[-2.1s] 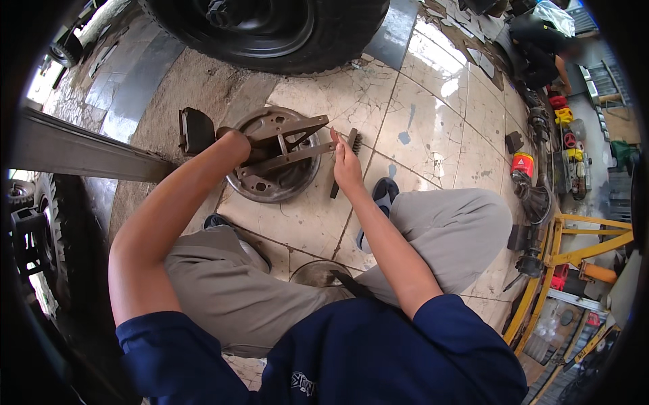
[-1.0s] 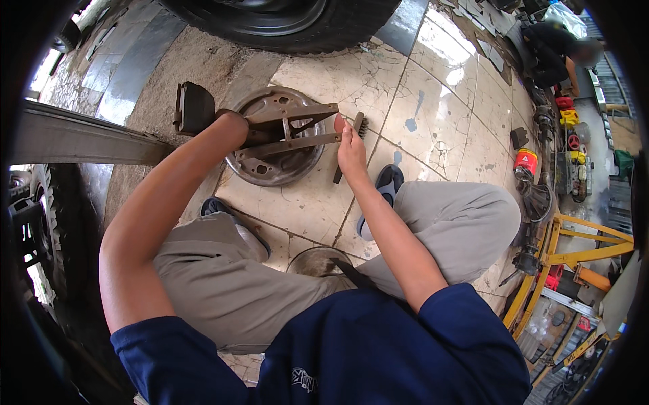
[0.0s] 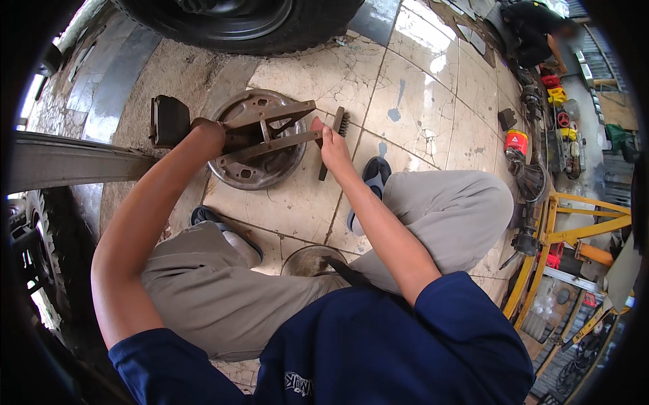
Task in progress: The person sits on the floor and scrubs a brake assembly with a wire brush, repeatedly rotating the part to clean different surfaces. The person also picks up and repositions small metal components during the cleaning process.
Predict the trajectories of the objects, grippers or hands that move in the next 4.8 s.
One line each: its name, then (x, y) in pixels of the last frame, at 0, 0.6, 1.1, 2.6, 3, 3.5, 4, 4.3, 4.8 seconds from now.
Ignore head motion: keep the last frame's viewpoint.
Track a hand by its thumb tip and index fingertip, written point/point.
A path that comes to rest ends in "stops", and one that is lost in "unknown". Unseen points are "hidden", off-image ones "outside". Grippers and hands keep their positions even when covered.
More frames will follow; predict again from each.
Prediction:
piece of reddish-brown sandpaper: (316, 127) (317, 117) (299, 116) (320, 123) (320, 127) (318, 122) (311, 118) (308, 113) (310, 120)
left hand: (215, 157)/(211, 133) (215, 155)/(215, 128) (215, 157)/(214, 131) (213, 153)/(211, 134) (217, 155)/(214, 131) (217, 148)/(218, 130) (227, 146)/(236, 121) (250, 157)/(266, 136) (247, 157)/(263, 129)
right hand: (324, 123)/(319, 121) (324, 122)/(322, 117) (308, 126)/(307, 115) (329, 124)/(325, 127) (334, 125)/(325, 127) (331, 130)/(325, 124) (317, 129)/(319, 114) (315, 129)/(318, 116) (315, 132)/(315, 118)

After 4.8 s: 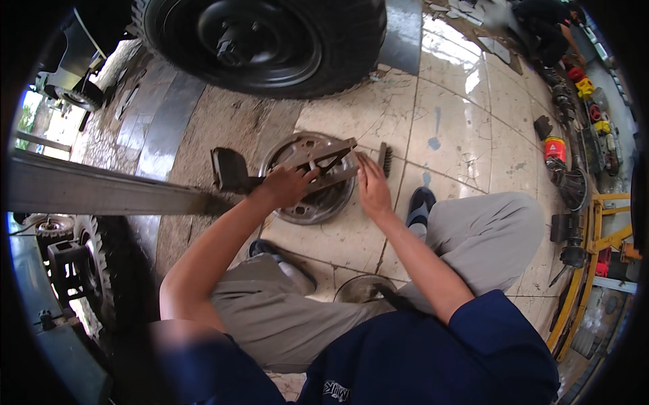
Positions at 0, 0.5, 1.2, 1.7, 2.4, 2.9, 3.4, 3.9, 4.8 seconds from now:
rusty forked metal pedal assembly: (294, 172) (296, 178) (301, 174) (303, 175) (301, 176) (308, 179) (304, 184) (289, 182) (289, 182)
piece of reddish-brown sandpaper: (355, 159) (368, 155) (362, 153) (360, 154) (364, 161) (327, 164) (331, 156) (330, 131) (347, 142)
left hand: (301, 195)/(313, 170) (295, 196)/(296, 180) (302, 198)/(307, 173) (307, 191)/(312, 160) (298, 184)/(306, 158) (306, 187)/(300, 177) (304, 196)/(302, 185) (330, 149)/(332, 115) (338, 140)/(337, 130)
right hand: (360, 170)/(360, 156) (370, 163)/(368, 147) (365, 161)/(363, 155) (363, 160)/(361, 154) (366, 165)/(366, 155) (330, 165)/(327, 163) (339, 158)/(336, 154) (340, 139)/(336, 130) (342, 154)/(346, 125)

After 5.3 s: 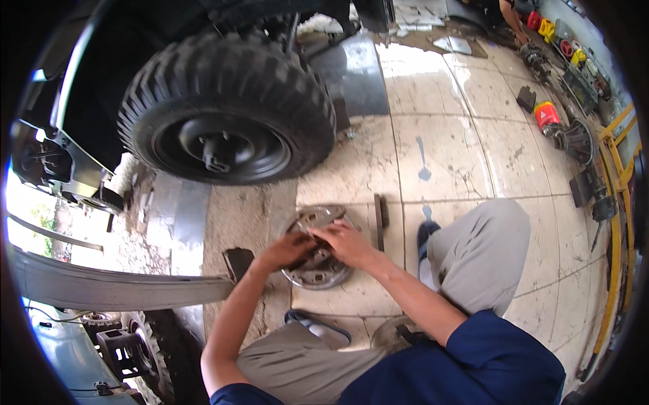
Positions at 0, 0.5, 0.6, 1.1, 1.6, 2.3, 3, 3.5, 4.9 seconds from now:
piece of reddish-brown sandpaper: (316, 241) (317, 238) (323, 244) (328, 246) (328, 246) (323, 247) (328, 248) (325, 243) (330, 232)
left hand: (315, 247)/(314, 241) (312, 231)/(311, 223) (314, 228)/(313, 222) (316, 228)/(314, 228) (314, 231)/(314, 230) (311, 232)/(311, 230) (316, 238)/(317, 231) stops
right hand: (329, 247)/(308, 227) (324, 232)/(319, 223) (325, 231)/(321, 225) (325, 234)/(325, 230) (320, 231)/(322, 230) (320, 232)/(319, 228) (325, 234)/(324, 230) (324, 235)/(324, 229) (325, 241)/(325, 232)

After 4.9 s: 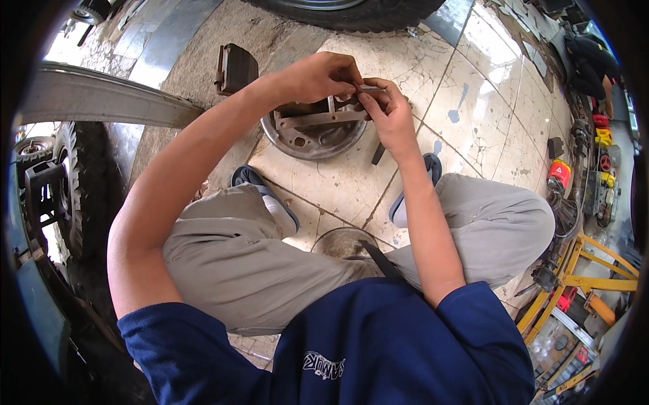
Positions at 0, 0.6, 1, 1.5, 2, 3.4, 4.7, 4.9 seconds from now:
rusty forked metal pedal assembly: (304, 108) (291, 102) (287, 101) (296, 100) (297, 98) (308, 102) (302, 103) (302, 103)
piece of reddish-brown sandpaper: (369, 93) (307, 122) (293, 118) (292, 125) (295, 122) (332, 117) (375, 118) (385, 117)
left hand: (353, 91)/(355, 85) (341, 54)/(349, 41) (319, 52)/(319, 43) (308, 68)/(307, 59) (286, 55)/(283, 56) (276, 58)/(256, 52) (286, 68)/(281, 54) (285, 69)/(282, 55)
right hand: (357, 100)/(361, 90) (302, 127)/(306, 120) (296, 121)/(300, 116) (299, 123)/(292, 120) (300, 122)/(297, 120) (326, 124)/(325, 112) (378, 124)/(378, 114) (382, 124)/(381, 115)

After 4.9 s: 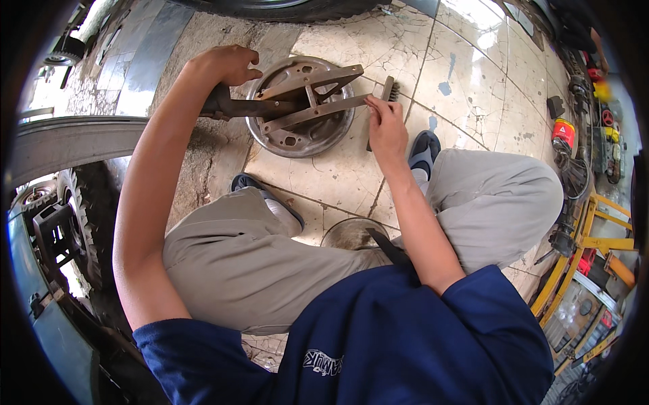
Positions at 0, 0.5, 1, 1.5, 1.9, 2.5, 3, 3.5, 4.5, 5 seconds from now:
piece of reddish-brown sandpaper: (369, 104) (361, 105) (366, 102) (346, 104) (338, 95) (305, 108) (319, 100) (317, 100) (313, 98) (304, 97)
left hand: (258, 76)/(252, 63) (257, 78)/(252, 64) (257, 79)/(253, 64) (253, 78)/(242, 66) (251, 85)/(231, 78) (253, 73)/(241, 64) (248, 74)/(235, 67) (250, 72)/(231, 70) (256, 78)/(242, 69) (252, 77)/(245, 62)
right hand: (367, 112)/(364, 103) (364, 111)/(360, 104) (369, 108)/(364, 101) (348, 108)/(351, 92) (337, 105)/(342, 90) (310, 124)/(302, 98) (319, 125)/(326, 87) (362, 97)/(355, 69) (329, 126)/(309, 104) (322, 119)/(302, 98)

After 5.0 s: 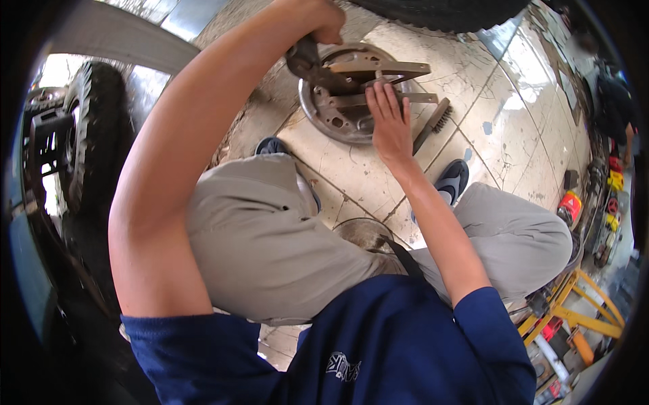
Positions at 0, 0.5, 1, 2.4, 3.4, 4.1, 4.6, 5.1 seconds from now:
piece of reddish-brown sandpaper: (373, 86) (400, 85) (396, 87) (360, 85) (371, 87) (368, 81) (362, 86) (365, 80)
left hand: (334, 45)/(328, 29) (328, 48)/(317, 33) (322, 52)/(312, 38) (322, 50)/(304, 43) (323, 52)/(306, 46) (323, 54)/(309, 44) (325, 54)/(312, 43) (324, 52)/(314, 41)
right hand: (381, 114)/(371, 86) (392, 115)/(391, 88) (383, 116)/(374, 87) (358, 117)/(353, 86) (381, 120)/(368, 97) (376, 117)/(365, 89) (367, 114)/(356, 91) (370, 114)/(359, 86)

